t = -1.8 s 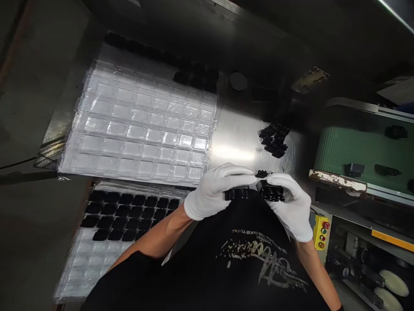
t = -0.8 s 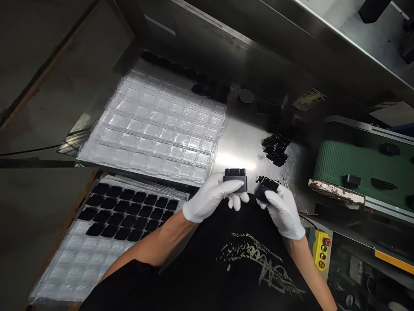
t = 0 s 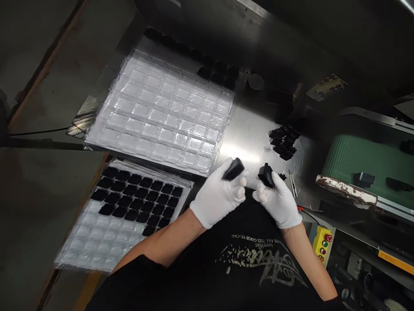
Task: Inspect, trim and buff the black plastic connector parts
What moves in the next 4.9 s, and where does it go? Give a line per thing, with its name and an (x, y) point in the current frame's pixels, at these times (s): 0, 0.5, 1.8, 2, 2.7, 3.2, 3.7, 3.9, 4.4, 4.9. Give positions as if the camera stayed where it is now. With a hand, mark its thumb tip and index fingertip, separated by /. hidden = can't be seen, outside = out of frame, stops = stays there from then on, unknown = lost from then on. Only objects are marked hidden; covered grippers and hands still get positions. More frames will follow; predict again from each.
black plastic connector housing: (234, 169) (234, 162) (235, 158) stops
black plastic connector housing: (267, 175) (253, 175) hidden hidden (242, 171) stops
black plastic connector housing: (269, 170) (269, 170) (277, 174) (288, 175) hidden hidden hidden (289, 172) stops
black plastic connector housing: hidden hidden hidden hidden hidden (274, 156) (301, 172) (300, 192) (277, 194) (263, 175)
black plastic connector housing: hidden hidden hidden hidden hidden (281, 157) (320, 177) (320, 192) (301, 196) (297, 184)
left hand: (231, 160)/(243, 171) (240, 163)/(241, 168) (274, 177)/(273, 173) (285, 177)/(284, 174) (281, 154)/(283, 147) (275, 160)/(277, 151) (305, 161)/(318, 171) (304, 178)/(318, 193) (288, 182)/(296, 201) (275, 181)/(272, 173)
right hand: (271, 170)/(260, 177) (248, 176)/(248, 175) unknown

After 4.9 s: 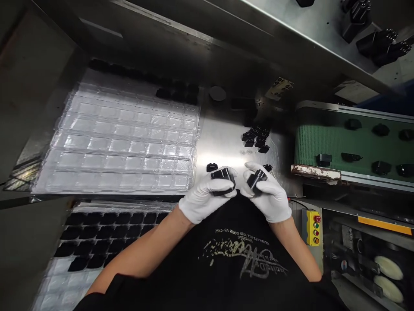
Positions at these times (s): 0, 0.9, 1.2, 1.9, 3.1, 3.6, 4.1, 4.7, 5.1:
black plastic connector housing: (223, 181) (236, 181) (237, 180) (236, 186) (262, 190) (265, 192) (350, 246) (390, 275) (384, 274)
black plastic connector housing: (257, 181) (263, 182) (263, 181) (276, 188) (285, 195) (293, 201) (351, 259) (388, 295) (389, 297)
left hand: (233, 184)/(233, 177) (233, 200)/(247, 178) (233, 202)/(246, 183) (226, 182)/(263, 166) (258, 167)/(270, 180) (275, 203)/(272, 187) (363, 264)/(350, 255) (399, 293)/(386, 282) (390, 288)/(383, 280)
right hand: (254, 185)/(248, 166) (257, 194)/(255, 170) (259, 194)/(256, 169) (281, 183)/(261, 176) (288, 186)/(276, 182) (292, 197)/(287, 192) unknown

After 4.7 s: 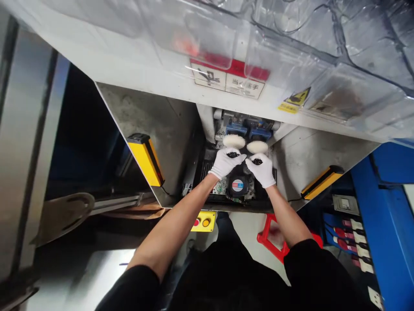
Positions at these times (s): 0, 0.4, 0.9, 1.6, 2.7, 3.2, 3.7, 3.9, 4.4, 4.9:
black plastic connector housing: (232, 155) (232, 159) (233, 161) hidden (229, 161) (174, 289) outside outside outside hidden
left hand: (250, 157)/(241, 162) (246, 162)/(240, 165) (246, 163)/(240, 164) (247, 155)/(243, 164) (191, 250)/(201, 247) outside outside outside unknown
right hand: (247, 159)/(250, 161) (250, 160)/(252, 163) (250, 163)/(253, 164) (247, 157)/(247, 166) (225, 167)/(226, 162) (171, 290)/(171, 281) outside unknown

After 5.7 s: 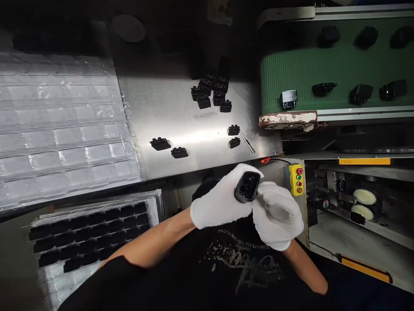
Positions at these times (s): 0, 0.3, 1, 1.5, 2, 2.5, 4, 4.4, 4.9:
black plastic connector housing: (247, 187) (258, 188) (352, 207) (374, 206) (361, 203) hidden (354, 201) stops
left hand: (250, 201)/(261, 178) (259, 203)/(269, 183) (360, 215)/(355, 205) (380, 217)/(367, 209) (364, 212)/(357, 208) (356, 206)/(347, 203) (355, 211)/(351, 211) unknown
right hand: (256, 199)/(265, 197) (265, 199)/(278, 196) (358, 211)/(343, 210) (341, 228)/(334, 226) (330, 227)/(321, 225) (319, 221)/(314, 218) (360, 214)/(359, 219) (361, 216)/(356, 217) (359, 219)/(355, 213)

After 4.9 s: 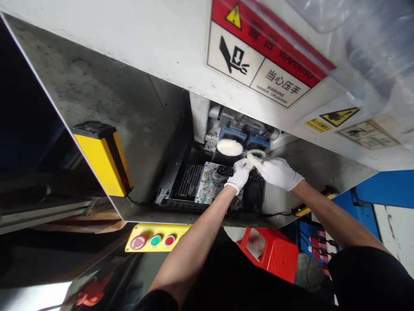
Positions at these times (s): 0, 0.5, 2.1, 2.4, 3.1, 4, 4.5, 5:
left hand: (255, 161)/(252, 166) (255, 160)/(253, 166) (238, 232)/(240, 222) (229, 239)/(232, 234) (227, 216)/(232, 211) (258, 163)/(258, 162) stops
right hand: (260, 166)/(254, 158) (261, 161)/(263, 163) (252, 165)/(249, 170) (252, 161)/(250, 166) (258, 158)/(266, 160) (261, 159)/(264, 159) (260, 164)/(263, 166) (262, 160)/(264, 161)

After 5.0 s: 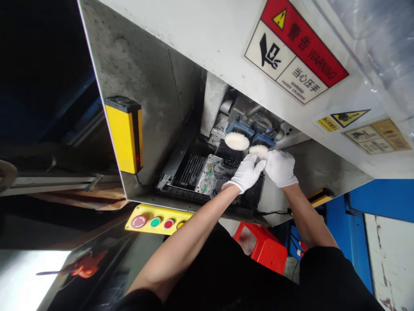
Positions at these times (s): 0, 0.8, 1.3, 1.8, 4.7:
right hand: (266, 157)/(268, 160) (259, 158)/(253, 160) (255, 160)/(255, 166) (257, 162)/(255, 164) unknown

